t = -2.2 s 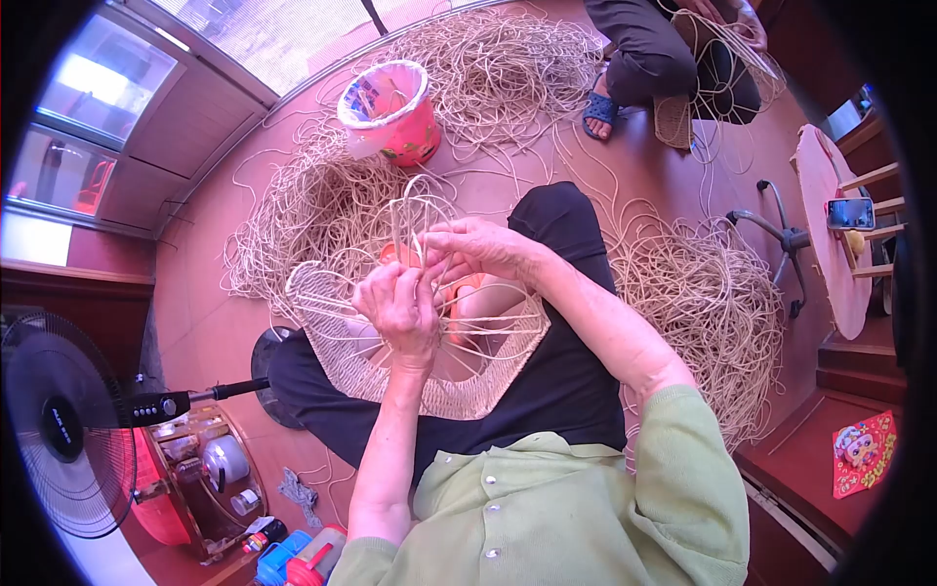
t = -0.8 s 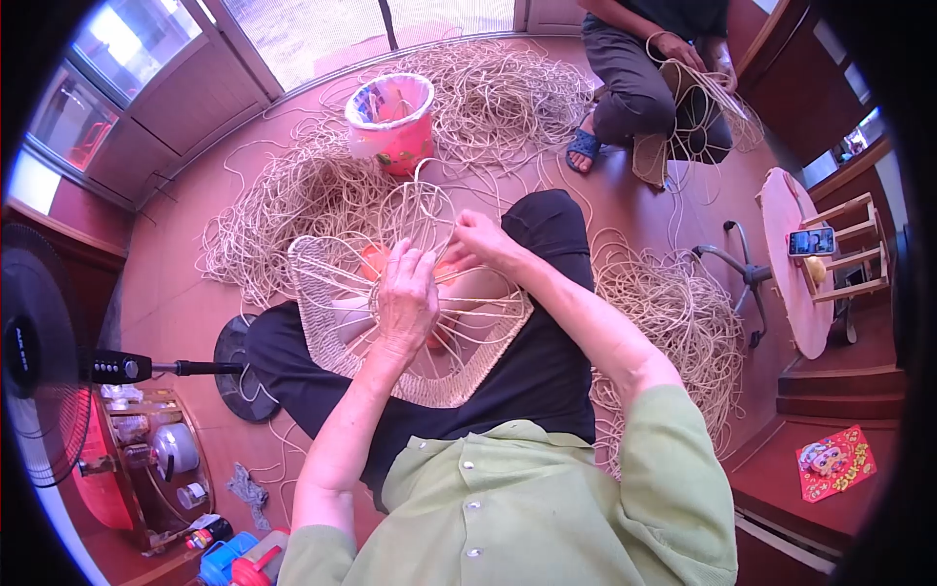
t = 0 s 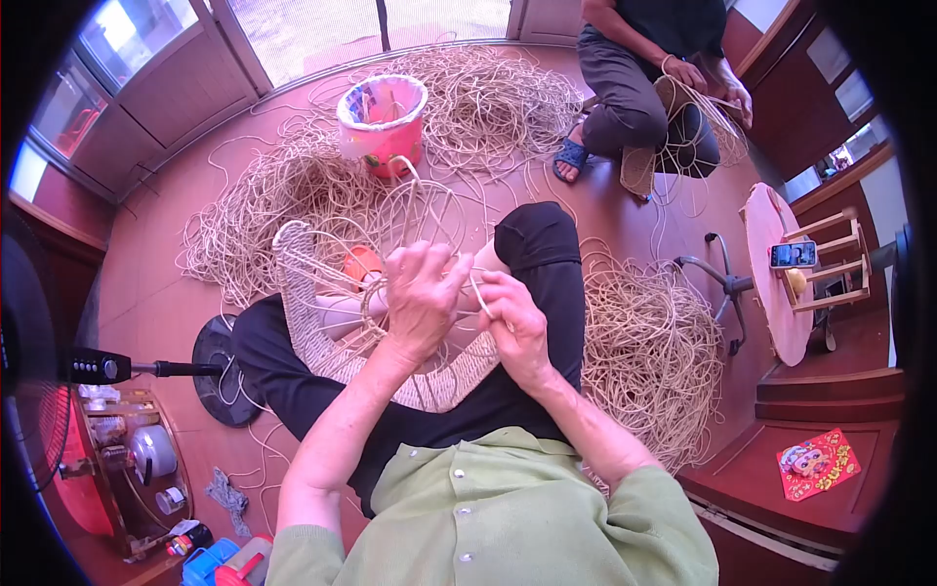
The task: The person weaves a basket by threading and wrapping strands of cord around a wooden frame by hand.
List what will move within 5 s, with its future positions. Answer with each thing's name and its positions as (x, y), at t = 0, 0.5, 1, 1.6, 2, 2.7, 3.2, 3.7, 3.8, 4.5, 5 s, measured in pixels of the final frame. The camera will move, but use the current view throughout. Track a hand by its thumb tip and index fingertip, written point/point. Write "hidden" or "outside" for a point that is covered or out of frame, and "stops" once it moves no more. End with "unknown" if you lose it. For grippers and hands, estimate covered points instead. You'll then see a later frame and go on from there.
beige weaving cord strand: (477, 290) (545, 224) (566, 259) (507, 222) (478, 288) (490, 285) (496, 305) (520, 296) (512, 272) (532, 237) (457, 212)
left hand: (453, 283)/(462, 264) (512, 288)/(528, 262) (364, 293)/(367, 267) (395, 277)/(400, 258) (399, 289)/(402, 274) (320, 296)/(311, 275) (389, 290)/(390, 272) (424, 300)/(433, 289) (433, 301)/(439, 290) (405, 284)/(420, 276) (370, 306)/(367, 289)
right hand: (490, 318)/(484, 313) (598, 240)/(585, 247) (690, 265)/(688, 254) (457, 278)/(463, 268) (438, 340)/(442, 333) (450, 326)/(457, 323) (464, 346)/(464, 342) (491, 320)/(488, 314) (511, 290)/(506, 275) (456, 262)/(456, 269) (384, 351)/(385, 338)

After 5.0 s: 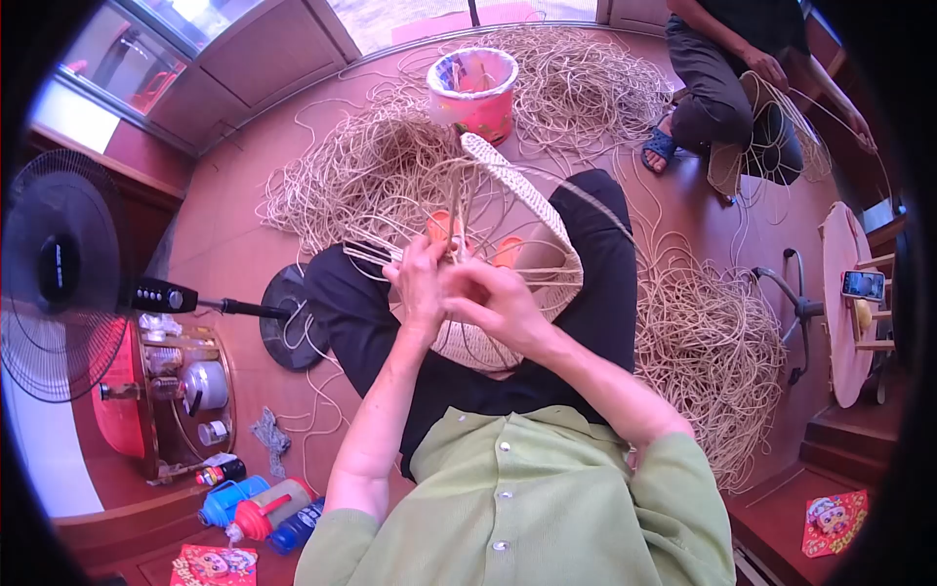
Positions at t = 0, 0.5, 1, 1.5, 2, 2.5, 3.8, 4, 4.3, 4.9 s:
partly woven basket frame: (468, 264) (484, 253) (482, 258) (483, 254) (483, 254) (491, 261) (480, 237) (480, 232) (488, 242) (488, 242)
beige weaving cord strand: (542, 176) (528, 163) (523, 240) (536, 249) (590, 325) (585, 269) (534, 119) (489, 99) (502, 155) (594, 197)
left hand: (447, 262)/(446, 245) (484, 239)/(481, 234) (479, 260)/(479, 238) (587, 338)/(613, 329) (608, 382)/(626, 372) (473, 270)/(479, 245) (462, 207)/(460, 200) (470, 198)/(467, 192) (478, 203)/(476, 201) (486, 230)/(487, 213)
right hand: (454, 303)/(457, 291) (543, 173)/(558, 159) (532, 264)/(537, 262) (533, 275)/(531, 253) (546, 314)/(536, 292) (593, 306)/(603, 256) (572, 71)/(576, 64) (503, 116)/(501, 98) (505, 170)/(510, 183) (645, 221)/(634, 240)

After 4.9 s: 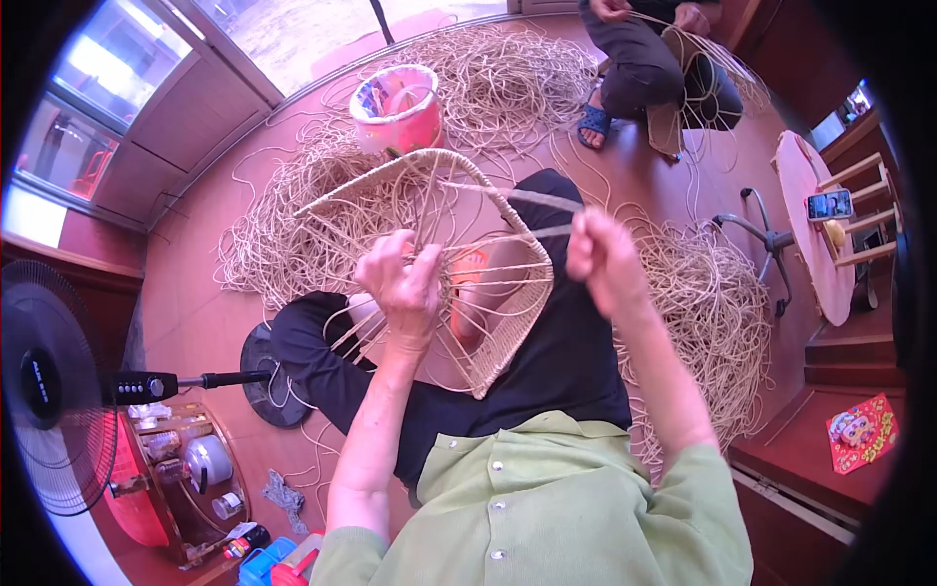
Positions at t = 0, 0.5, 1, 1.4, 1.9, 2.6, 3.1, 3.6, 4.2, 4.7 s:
partly woven basket frame: (436, 272) (441, 261) (442, 268) (441, 266) (429, 270) (440, 273) (438, 271) (408, 289) (416, 270) (420, 273)
beige weaving cord strand: (534, 199) (461, 198) (493, 187) (481, 188) (533, 242) (581, 254) (561, 330) (496, 289) (386, 151) (405, 179)
left hand: (433, 258)/(430, 242) (444, 251)/(441, 245) (449, 258)/(443, 242) (445, 257)/(444, 241) (524, 238)/(536, 209) (425, 276)/(428, 234) (423, 267)/(431, 253) (389, 295)/(374, 283) (393, 245)/(390, 240) (409, 249)/(409, 246)
right hand: (591, 211)/(584, 233) (475, 216)/(479, 158) (507, 225)/(514, 183) (495, 223)/(497, 210) (565, 252)/(550, 224) (745, 276)/(752, 254) (521, 369)/(528, 365) (527, 297)/(542, 295) (390, 104)/(384, 98) (411, 209)/(422, 220)

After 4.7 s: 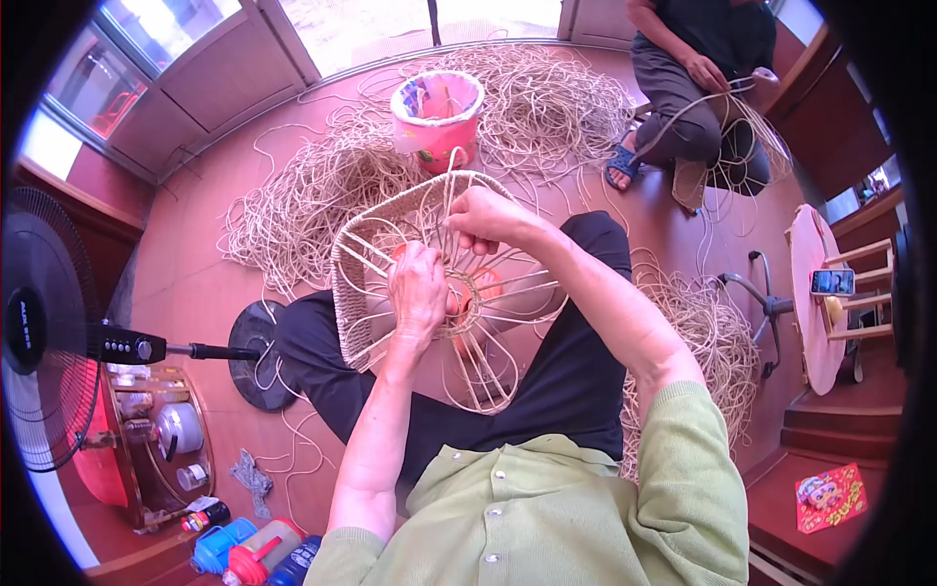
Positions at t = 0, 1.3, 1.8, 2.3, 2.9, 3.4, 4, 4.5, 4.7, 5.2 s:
partly woven basket frame: (448, 287) (457, 285) (453, 281) (453, 281) (471, 288) (467, 289) (462, 289) (435, 297) (434, 311) (451, 288)
beige weaving cord strand: (449, 190) (503, 238) (511, 197) (573, 250) (605, 394) (631, 331) (558, 262) (502, 146) (412, 201) (507, 196)
left hand: (440, 261)/(439, 257) (464, 277)/(461, 260) (556, 294)/(573, 271) (594, 302)/(603, 291) (455, 279)/(469, 258) (476, 280)/(476, 273) (460, 293)/(472, 286) (428, 267)/(423, 249) (433, 283)/(423, 266) (464, 260)/(463, 250)
right hand: (450, 222)/(459, 235) (515, 263)/(513, 225) (533, 273)/(529, 241) (572, 260)/(565, 254) (614, 341)/(627, 308) (625, 350)/(606, 380) (545, 300)/(544, 295) (445, 219)/(447, 225) (430, 246)/(439, 258) (554, 190)/(544, 199)

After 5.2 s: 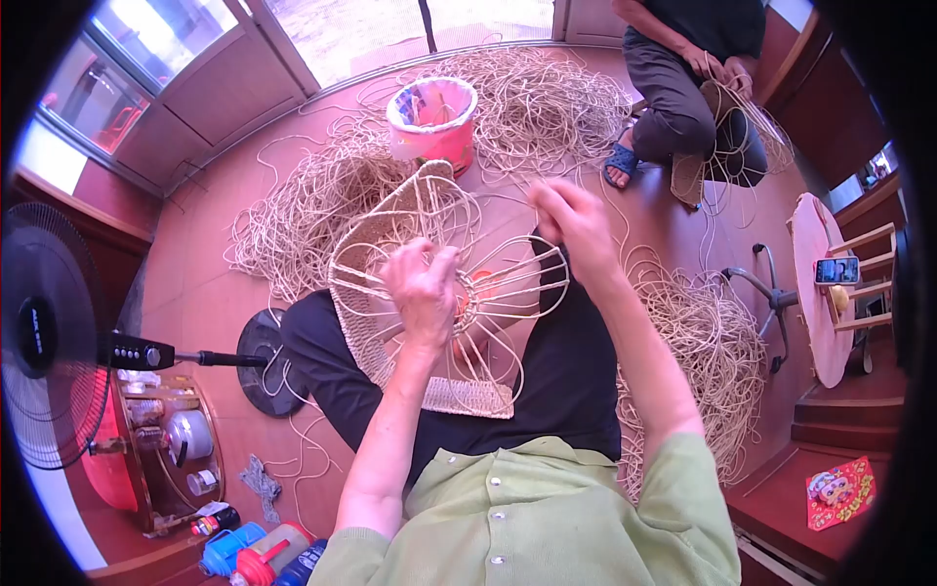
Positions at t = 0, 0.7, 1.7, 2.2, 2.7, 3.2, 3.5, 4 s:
partly woven basket frame: (439, 290) (448, 290) (455, 295) (452, 294) (437, 324) (440, 322) (442, 315) (445, 308)
beige weaving cord strand: (490, 198) (501, 206) (594, 222) (541, 245) (416, 225) (467, 272) (437, 225) (430, 205)
left hand: (453, 263)/(452, 253) (465, 282)/(460, 267) (490, 273)/(492, 268) (471, 286)/(481, 274) (444, 293)/(446, 276) (444, 304)/(436, 278) (442, 282)/(437, 268) (450, 267)/(446, 257)
right hand: (536, 189)/(528, 199) (533, 189)/(534, 184) (707, 175)/(691, 169) (535, 278)/(540, 257) (417, 242)/(434, 242) (493, 289)/(486, 299) (450, 226)/(447, 217) (440, 230)/(438, 227)

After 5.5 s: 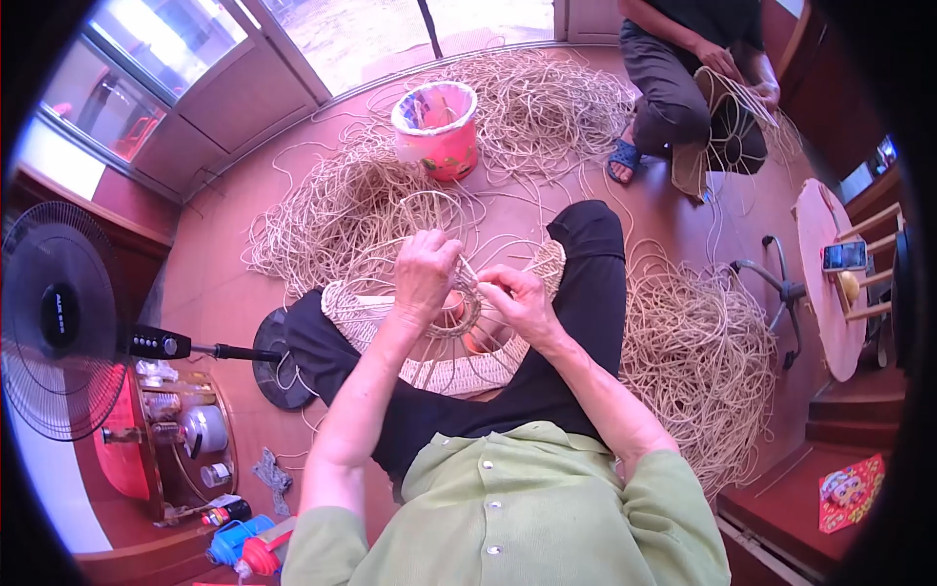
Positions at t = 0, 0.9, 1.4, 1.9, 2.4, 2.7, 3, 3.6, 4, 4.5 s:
partly woven basket frame: (444, 311) (425, 300) (444, 310) (444, 313) (445, 299) (444, 305) (441, 310) (442, 305) (444, 290) (433, 293)
beige weaving cord strand: (468, 272) (578, 403) (546, 422) (570, 404) (555, 268) (547, 235) (544, 241) (543, 268) (528, 183) (415, 170)
left hand: (453, 258)/(459, 244) (486, 318)/(484, 294) (446, 296)/(438, 275) (443, 309)/(446, 290) (469, 278)/(471, 267) (468, 287)/(471, 272) (459, 302)/(467, 275) (419, 286)/(403, 273) (419, 267)/(413, 255) (415, 255)/(412, 253)
right hand: (481, 287)/(479, 284) (670, 215)/(659, 221) (503, 339)/(504, 334) (523, 332)/(526, 328) (517, 265)/(494, 269) (479, 278)/(468, 262) (483, 286)/(488, 292) (625, 266)/(636, 286) (613, 130)/(615, 157) (430, 194)/(439, 142)

